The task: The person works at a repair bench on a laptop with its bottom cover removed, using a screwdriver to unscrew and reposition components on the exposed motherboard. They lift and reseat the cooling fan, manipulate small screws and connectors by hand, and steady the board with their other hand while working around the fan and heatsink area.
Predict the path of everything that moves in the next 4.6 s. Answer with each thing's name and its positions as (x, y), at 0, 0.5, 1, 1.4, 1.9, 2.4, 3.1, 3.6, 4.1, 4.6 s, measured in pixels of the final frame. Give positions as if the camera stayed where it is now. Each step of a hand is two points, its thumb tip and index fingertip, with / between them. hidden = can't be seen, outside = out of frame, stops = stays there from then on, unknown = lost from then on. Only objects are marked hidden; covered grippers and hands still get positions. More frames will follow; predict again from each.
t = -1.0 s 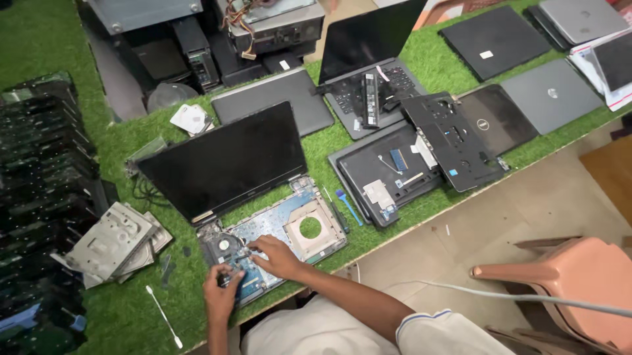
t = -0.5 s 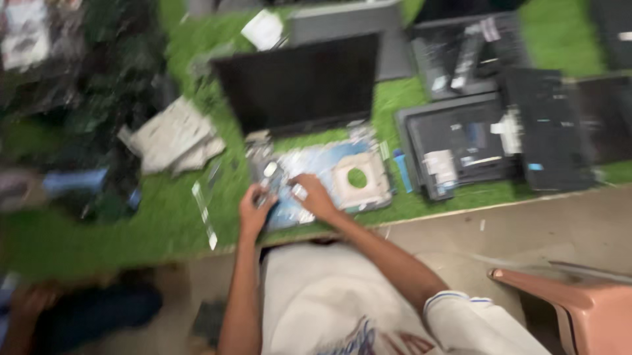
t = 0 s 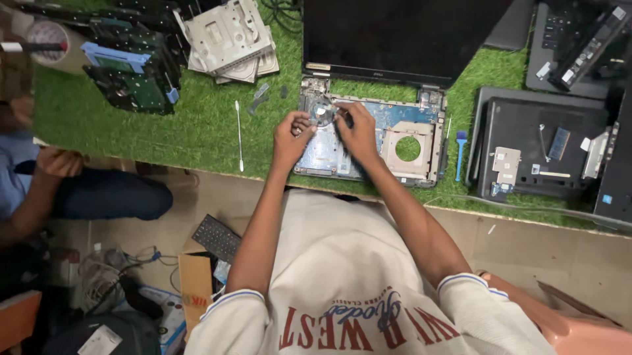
white ribbon cable with blue tab: hidden hidden (301, 113) (308, 101) (308, 103) (306, 103) (311, 106) (317, 93) (317, 112) hidden
left hand: (318, 126)/(311, 113) (309, 118)/(302, 109) (303, 117)/(297, 109) (308, 113)/(303, 103) (307, 116)/(302, 105) (306, 117)/(299, 102) (303, 110)/(301, 98) (308, 95)/(305, 80) (321, 111)/(310, 106) (316, 122)/(308, 117)
right hand: (336, 115)/(335, 102) (328, 104)/(328, 90) (336, 103)/(336, 90) (341, 104)/(340, 93) (341, 106)/(340, 96) stops

